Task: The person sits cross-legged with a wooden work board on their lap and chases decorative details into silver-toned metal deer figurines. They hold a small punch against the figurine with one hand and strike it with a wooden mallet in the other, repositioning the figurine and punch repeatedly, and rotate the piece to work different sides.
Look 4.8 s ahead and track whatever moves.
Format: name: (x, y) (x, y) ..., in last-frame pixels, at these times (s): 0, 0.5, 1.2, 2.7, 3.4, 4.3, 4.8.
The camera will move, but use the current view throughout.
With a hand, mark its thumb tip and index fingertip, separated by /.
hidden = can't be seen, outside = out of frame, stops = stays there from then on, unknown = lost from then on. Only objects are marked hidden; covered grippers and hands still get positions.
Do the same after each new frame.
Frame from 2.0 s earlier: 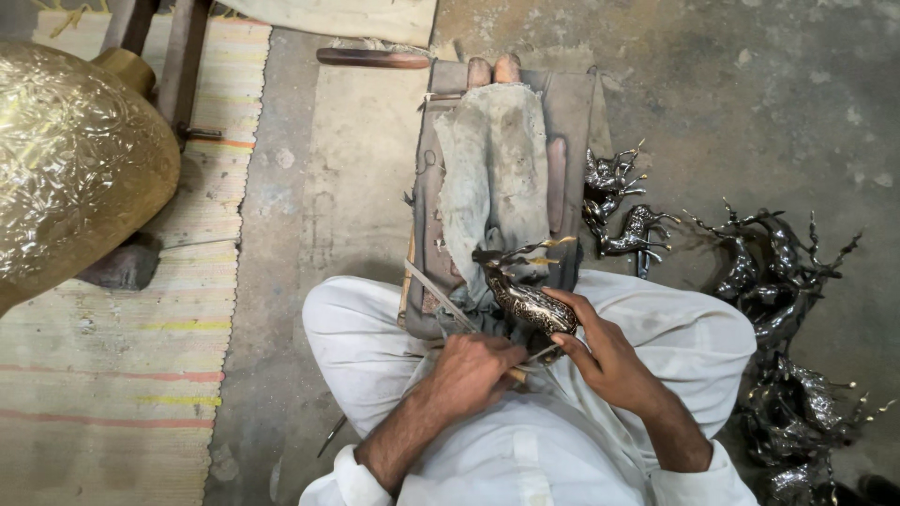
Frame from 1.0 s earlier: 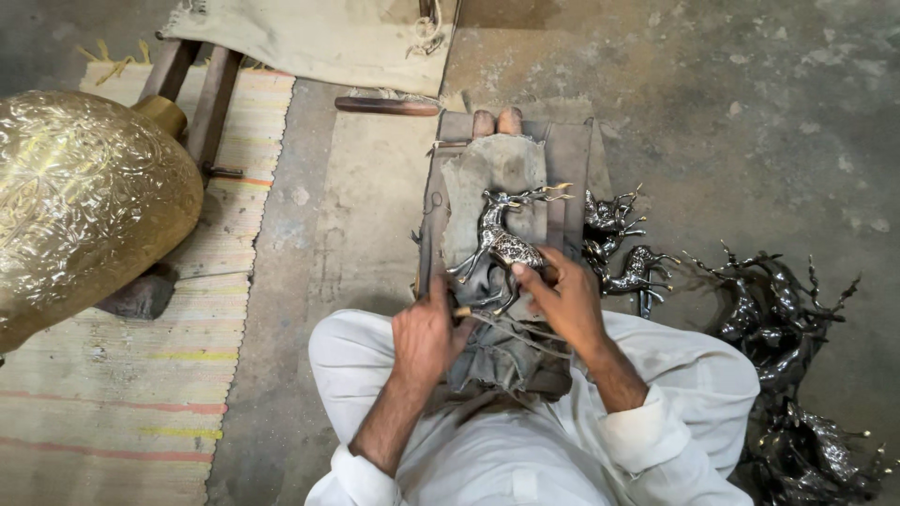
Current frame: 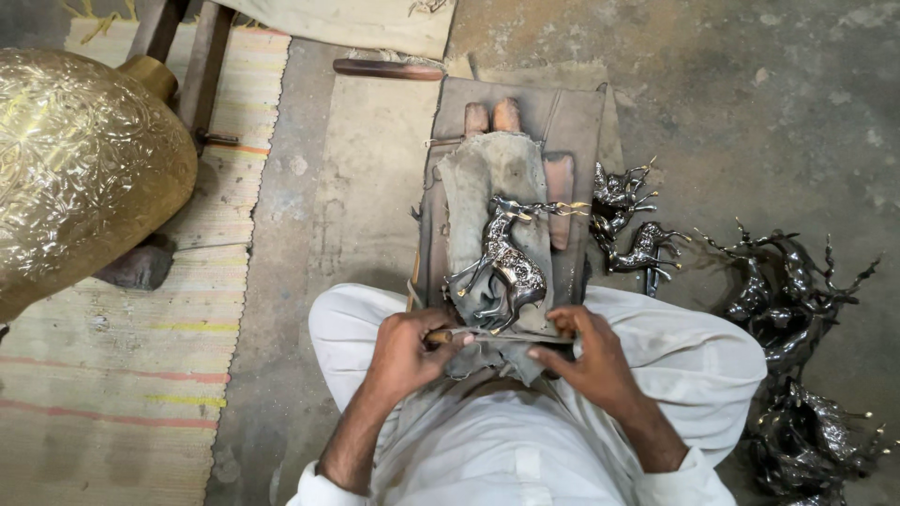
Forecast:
dark wooden mallet stick: hidden hidden hidden hidden hidden (577, 339) (671, 256)
red-tipped punch with brown handle: (332, 440) (332, 440) (332, 440) (332, 440) (303, 310) (570, 256) (578, 258)
slim metal punch: (440, 337) (425, 284) (460, 339) (376, 267) stops
grey cloth strap: (503, 337) (493, 308) (483, 304) (538, 308) stops
left hand: (467, 341)/(454, 330) (448, 289)/(433, 287) (454, 331)/(468, 310) (330, 364)/(320, 344) (310, 300)/(296, 279) (561, 276)/(555, 243) (560, 278)/(549, 253)
right hand: (534, 352)/(553, 316) (544, 327)/(556, 300) (531, 302)/(544, 268) (532, 302)/(543, 271) (594, 289)/(593, 278) (550, 274)/(546, 271) (644, 272)/(658, 244)

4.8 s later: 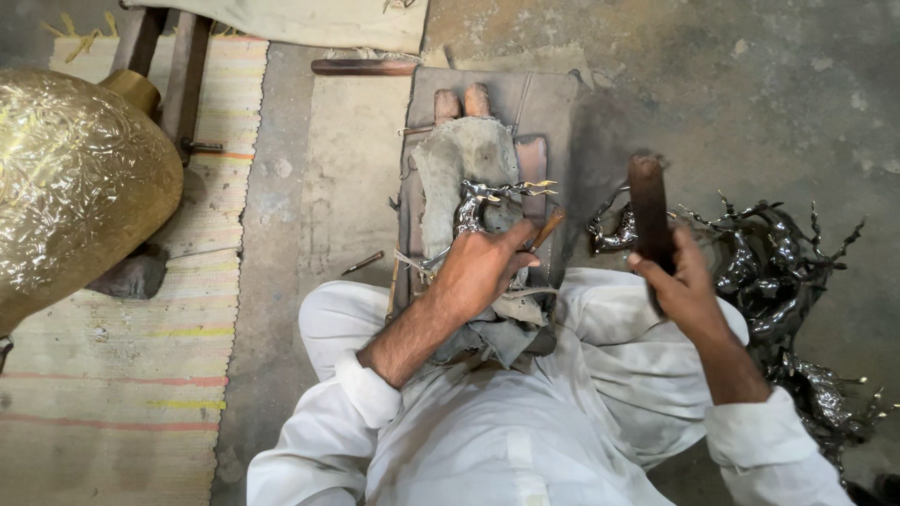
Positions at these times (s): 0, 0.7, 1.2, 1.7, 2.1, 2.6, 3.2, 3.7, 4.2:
dark wooden mallet stick: (651, 232) (679, 219) (705, 236) (698, 223) (703, 230) (691, 217) (694, 218) (681, 202) (674, 205)
red-tipped punch with brown handle: (543, 236) (542, 250) (532, 251) (530, 252) (529, 252) (523, 257) (515, 253) (511, 253) (506, 254)
left hand: (539, 260)/(526, 236) (535, 270)/(530, 247) (534, 271)/(528, 246) (528, 271)/(525, 248) (509, 271)/(523, 246) (508, 274)/(519, 251) (495, 273)/(513, 248) stops
right hand: (625, 250)/(638, 221) (691, 244)/(696, 212) (697, 252)/(694, 215) (697, 240)/(696, 209) (697, 240)/(691, 208) (692, 241)/(684, 206) (691, 234)/(681, 200) (691, 234)/(677, 195) (677, 224)/(667, 193)

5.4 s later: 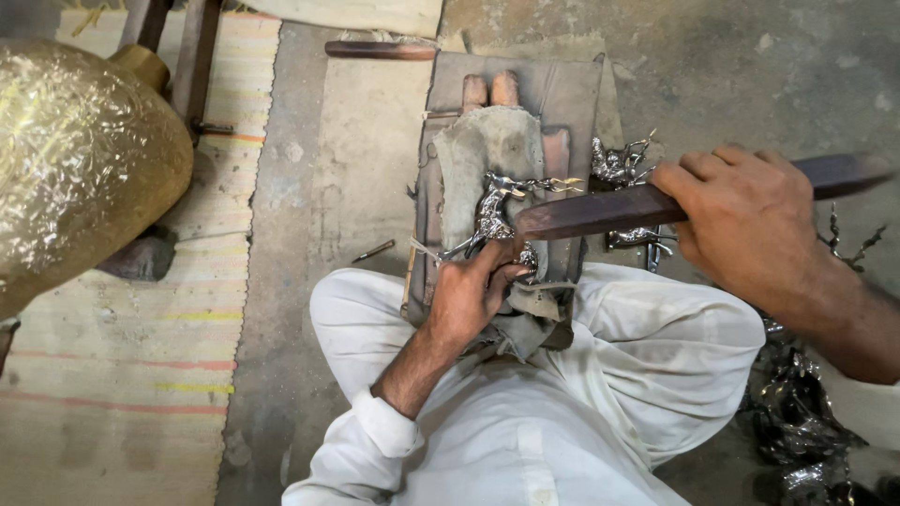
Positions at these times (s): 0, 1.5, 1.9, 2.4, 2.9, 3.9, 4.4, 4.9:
dark wooden mallet stick: (703, 198) (656, 218) (674, 233) (721, 215) (715, 219) (706, 207) (702, 202) (693, 208)
red-tipped punch with brown handle: (515, 246) (472, 226) (552, 233) (549, 239) (549, 238) (539, 241) (535, 242) (530, 244)
left hand: (521, 267)/(515, 245) (492, 246)/(476, 236) (553, 257)/(542, 229) (546, 260)/(536, 239) (539, 263)/(537, 239) (520, 264)/(529, 242) (520, 266)/(524, 248) (525, 271)/(522, 249)
right hand: (681, 213)/(666, 179) (650, 248)/(650, 205) (667, 262)/(682, 230) (701, 235)/(713, 193) (709, 240)/(709, 203) (706, 240)/(702, 202) (700, 237)/(701, 199) (690, 234)/(697, 198)

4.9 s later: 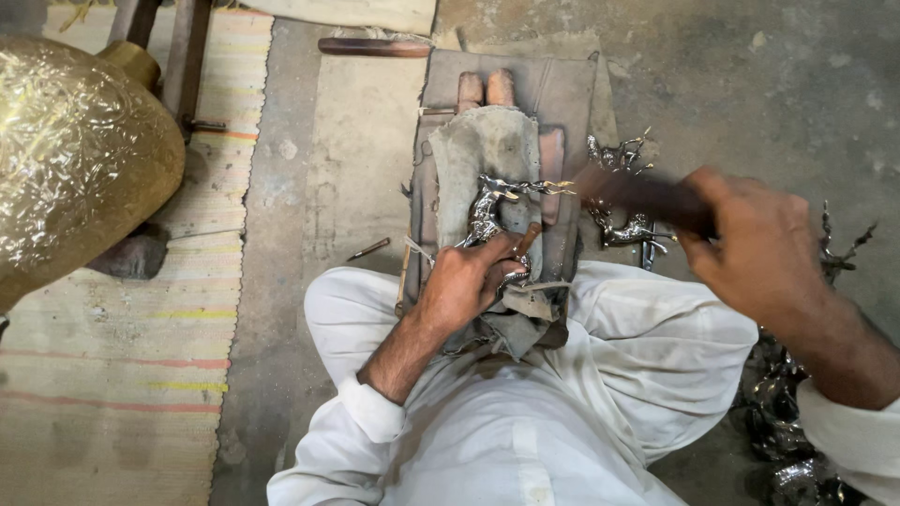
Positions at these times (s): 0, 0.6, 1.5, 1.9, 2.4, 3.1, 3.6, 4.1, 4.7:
dark wooden mallet stick: (686, 207) (687, 210) (684, 213) (693, 212) (692, 210) (686, 223) (679, 208) (694, 207) (685, 177)
right hand: (684, 232)/(691, 197) (680, 233)/(675, 195) (664, 234)/(680, 203) (683, 229)/(678, 195) (676, 231)/(671, 192) (675, 242)/(666, 210) (668, 235)/(670, 194) (678, 225)/(664, 191) (689, 216)/(673, 174)

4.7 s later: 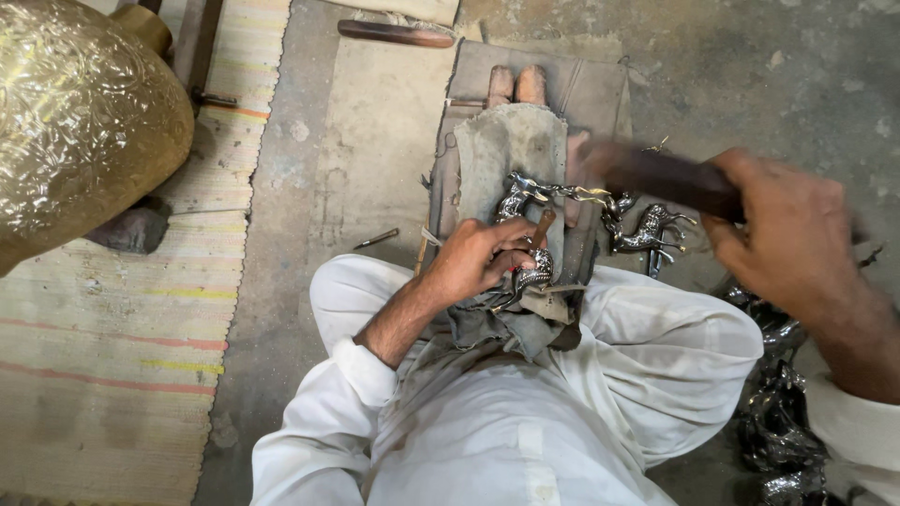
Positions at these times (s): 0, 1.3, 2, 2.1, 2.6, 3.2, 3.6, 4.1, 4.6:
dark wooden mallet stick: (710, 190) (716, 216) (716, 217) (699, 194) (707, 215) (701, 234) (708, 215) (659, 322) hidden
red-tipped punch with brown handle: (539, 233) (537, 240) (534, 244) (533, 240) (531, 242) (538, 233) (540, 236) (453, 226) (471, 241)
grey cloth strap: (544, 290) (544, 290) (544, 290) (544, 290) (544, 290) (544, 290) (544, 290) (544, 290) (520, 286)
left hand: (531, 264)/(537, 239) (527, 265)/(530, 243) (526, 272)/(531, 243) (530, 268)/(526, 243) (527, 274)/(523, 248) (531, 259)/(532, 234) (531, 258)/(532, 240) (447, 232)/(459, 226) (492, 242)/(471, 252)
right hand: (710, 228)/(698, 186) (702, 239)/(694, 198) (706, 243)/(692, 197) (698, 230)/(699, 187) (697, 231)/(690, 194) (685, 251)/(684, 221) (688, 228)/(703, 196) (643, 326)/(658, 303) (501, 313)/(549, 272)

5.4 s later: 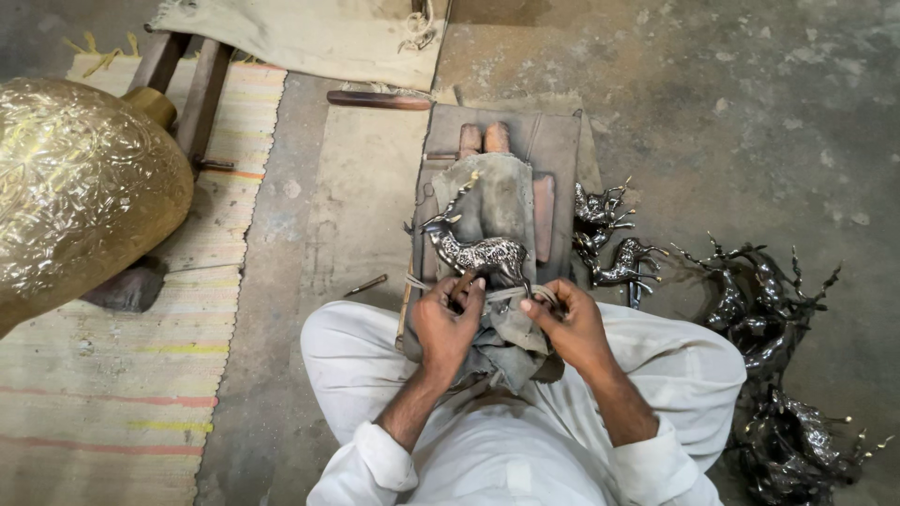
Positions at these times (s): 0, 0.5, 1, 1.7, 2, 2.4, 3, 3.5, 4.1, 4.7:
silver deer figurine: (481, 254) (468, 252) (463, 251) (462, 245) (464, 247) (468, 248) (475, 246) (475, 255) stops
red-tipped punch with brown handle: (463, 285) (455, 279) (451, 275) (450, 266) (450, 271) (462, 275) (473, 274) (427, 272) (385, 283) (498, 239)
left hand: (480, 283)/(469, 295) (479, 281)/(467, 295) (478, 273)/(462, 291) (479, 263)/(468, 268) (478, 269)/(465, 286) (481, 271)/(472, 291) (492, 272)/(474, 291) (429, 280)/(431, 266) (406, 299)/(394, 276) (503, 260)/(498, 232)
right hand: (524, 305)/(538, 307) (521, 284)/(537, 290) (513, 275)/(523, 278) (511, 265)/(523, 270) (510, 269)/(519, 276) (526, 280)/(537, 281) (526, 290)/(547, 270) (574, 294)/(580, 285) (552, 273)/(540, 283) (629, 306)/(623, 290)

